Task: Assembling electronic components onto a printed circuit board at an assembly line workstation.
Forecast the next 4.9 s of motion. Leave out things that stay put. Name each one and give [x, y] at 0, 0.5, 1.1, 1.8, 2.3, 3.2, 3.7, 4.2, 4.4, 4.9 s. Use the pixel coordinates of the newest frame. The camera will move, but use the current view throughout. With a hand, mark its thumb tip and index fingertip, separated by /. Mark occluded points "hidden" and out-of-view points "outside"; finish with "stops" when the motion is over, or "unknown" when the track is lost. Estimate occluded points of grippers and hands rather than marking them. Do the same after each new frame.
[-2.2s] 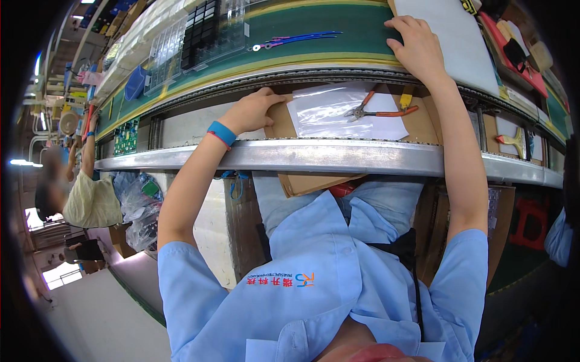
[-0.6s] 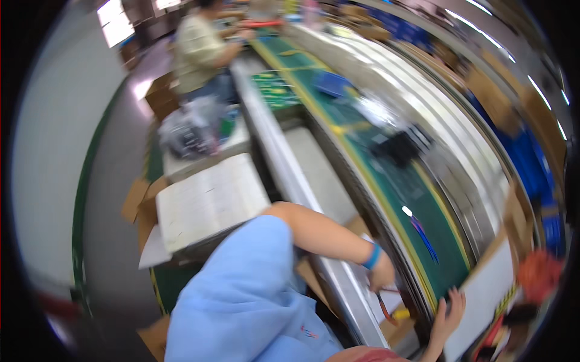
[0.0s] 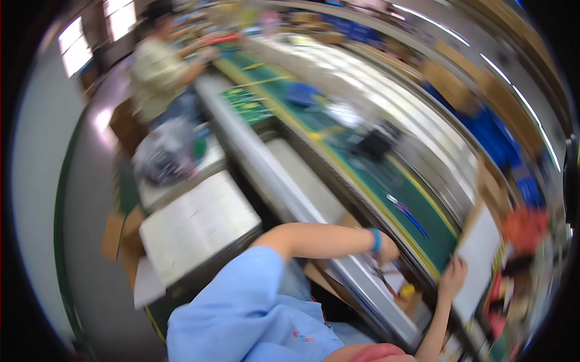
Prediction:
green circuit board: [246, 104] [246, 104] [246, 104] [246, 104] [246, 104] [246, 104] [246, 104] [246, 104] [246, 104] [231, 116]
left hand: [377, 269]/[377, 261] [370, 275]/[378, 272] [375, 269]/[378, 266] [368, 270]/[375, 270] [367, 271]/[376, 271] [369, 278]/[375, 273] [385, 277]/[387, 274] [307, 174]/[313, 169] [244, 120]/[243, 109] [228, 97]/[216, 90]
right hand: [451, 261]/[451, 256] [436, 263]/[439, 260] [439, 263]/[439, 263] [438, 262]/[439, 262] [436, 263]/[438, 263] [443, 269]/[447, 262] [451, 261]/[456, 253] [440, 271]/[451, 254] [478, 277]/[490, 271] [477, 292]/[485, 288]

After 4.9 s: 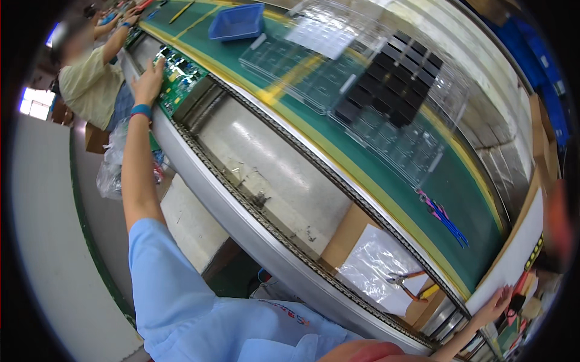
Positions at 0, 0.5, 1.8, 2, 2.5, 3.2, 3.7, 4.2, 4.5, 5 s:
green circuit board: [179, 80] [235, 125] [402, 285] stops
black cube relay: hidden hidden [438, 101] [480, 213] [439, 318] [402, 318] stops
black cube relay: hidden hidden hidden [479, 237] [444, 335] [433, 336] [426, 336] [421, 341] [417, 332] [415, 326]
black cube relay: hidden hidden [377, 85] [373, 88] [389, 156] [395, 275] [374, 294] [373, 295] [376, 299] [376, 299]
black cube relay: hidden hidden hidden hidden hidden [375, 262] [372, 267] [369, 273] stops
left hand: [163, 62]/[150, 59] [213, 112]/[203, 87] [362, 90]/[388, 67] [356, 90]/[385, 72] [388, 87]/[420, 63] [379, 293]/[409, 265] [359, 296]/[387, 289] [359, 296]/[389, 292] [360, 299]/[397, 278] [360, 295]/[393, 266]
right hand: [502, 291]/[510, 287] [500, 280]/[510, 273] [432, 114]/[432, 90] [485, 221]/[481, 194] [427, 327]/[443, 305] [398, 324]/[410, 311] [409, 336]/[424, 324] [413, 341]/[426, 325] [410, 336]/[427, 319] [407, 332]/[423, 316]

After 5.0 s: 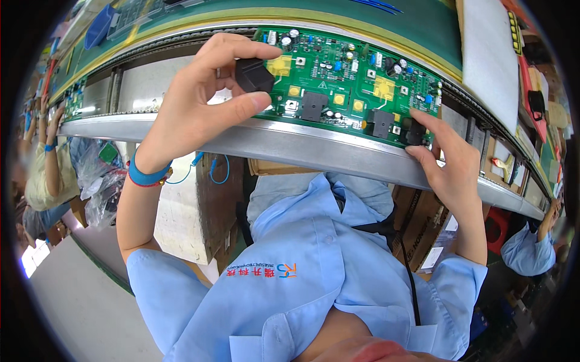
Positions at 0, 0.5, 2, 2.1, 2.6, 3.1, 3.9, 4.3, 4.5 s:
black cube relay: [255, 76] [265, 103] stops
blue wire with ring terminal: hidden hidden outside outside outside outside [366, 33] [380, 52] [380, 57]
yellow and black transformer: hidden hidden [498, 17] [499, 15] [500, 26] [494, 32] [472, 54] [469, 67] [469, 72]
yellow and black transformer: hidden hidden hidden hidden hidden hidden [479, 77] [479, 92] [479, 98]
left hand: [263, 100]/[275, 44] [256, 117]/[282, 85] outside outside [461, 6]/[441, 2] [436, 7]/outside [360, 29]/[360, 26] [356, 38]/[368, 37] [358, 42]/[368, 39]
right hand: [415, 153]/[415, 116] [416, 148]/[416, 119] [494, 18]/[501, 16] [494, 18]/[501, 18] [499, 27]/[505, 22] [513, 38]/[511, 37] [489, 53]/[464, 42] [483, 65]/[457, 52] [483, 70]/[459, 56]

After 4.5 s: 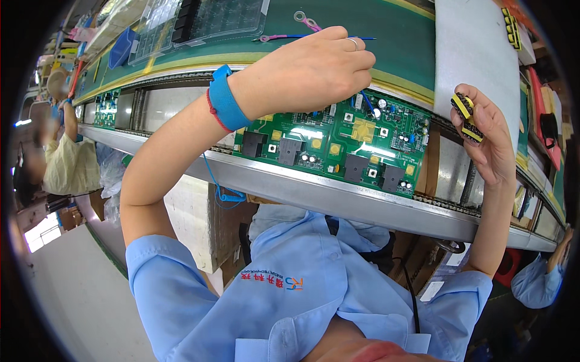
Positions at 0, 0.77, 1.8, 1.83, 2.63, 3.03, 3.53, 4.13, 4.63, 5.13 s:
blue wire with ring terminal: [364, 96] [364, 102] [386, 96] [387, 97] [383, 106] [368, 90] [349, 70] [378, 47] stops
blue wire with ring terminal: hidden hidden hidden hidden hidden hidden hidden [276, 46] [272, 75] [276, 81]
yellow and black transformer: [462, 105] [441, 115] [417, 123] [416, 124] [414, 125] [417, 127] [416, 124] [416, 124] [420, 127] [412, 125]
yellow and black transformer: [472, 134] [455, 136] [436, 136] [435, 136] [436, 141] [439, 142] [440, 139] [440, 137] [440, 130] [439, 121]
left hand: [342, 82]/[352, 78] [342, 89]/[353, 84] [358, 83]/[367, 82] [359, 84]/[368, 82] [365, 96]/[381, 85] [354, 92]/[376, 82] [356, 46]/[368, 24] [254, 49]/[245, 46] [254, 61]/[248, 66] [255, 68]/[257, 69]
right hand: [477, 101]/[452, 87] [449, 119]/[439, 100] [415, 134]/[421, 116] [415, 135]/[421, 116] [417, 135]/[419, 113] [418, 139]/[423, 116] [417, 138]/[421, 114] [417, 133]/[421, 112] [426, 139]/[429, 118] [432, 133]/[422, 111]

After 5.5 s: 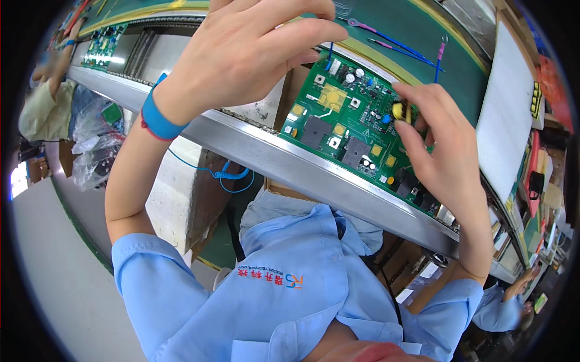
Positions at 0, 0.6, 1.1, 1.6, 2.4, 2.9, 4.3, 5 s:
green circuit board: [376, 138] [376, 138] [410, 147] [464, 199] [493, 226] [510, 245] stops
green circuit board: [103, 46] [103, 46] [103, 46] [103, 46] [103, 46] [103, 46] [129, 36] [267, 75]
blue wire with ring terminal: [331, 47] [354, 33] stops
yellow and black transformer: [401, 111] [411, 104] [508, 229] stops
left hand: [326, 38]/[339, 37] [286, 93]/[283, 83] [334, 130]/[322, 110] [406, 190]/[404, 157] [406, 165]/[415, 151] [205, 18]/[206, 10] [87, 78]/[98, 62] [212, 113]/[197, 73]
right hand: [406, 126]/[401, 95] [398, 116]/[395, 81] [439, 160]/[439, 142] [496, 178]/[501, 166] [451, 216]/[449, 205] [483, 220]/[481, 217] [486, 233]/[487, 228] [502, 183]/[505, 172]

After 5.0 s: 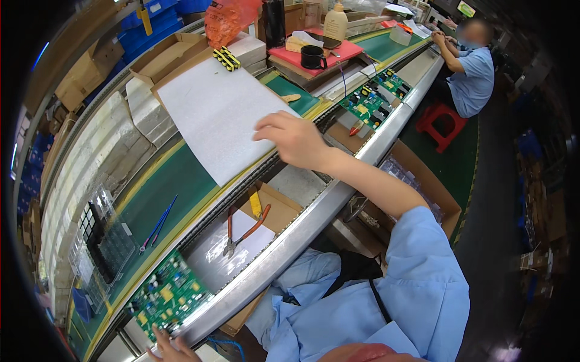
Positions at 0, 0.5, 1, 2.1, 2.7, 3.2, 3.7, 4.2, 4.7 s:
green circuit board: [169, 297] [213, 251] [218, 250] [215, 254] stops
blue wire with ring terminal: [158, 224] [158, 224] [158, 224] [158, 224] [158, 224] [171, 209] [165, 213] [176, 211] hidden
pair of yellow and black transformers: hidden [225, 65] [234, 60] [225, 68] [212, 154] [225, 202] [224, 206] [223, 208] [224, 202]
left hand: [175, 335]/[154, 327] [245, 305]/[208, 286] [247, 300]/[219, 278] [101, 236]/[93, 215] [99, 237]/[90, 219] [167, 214]/[162, 216] [159, 207]/[158, 208] [174, 209]/[176, 200] [195, 215]/[202, 206]
right hand: [276, 137]/[261, 138] [233, 137]/[225, 134] [239, 65]/[238, 48] [226, 69]/[223, 61] [224, 132]/[212, 138] [246, 198]/[235, 190] stops

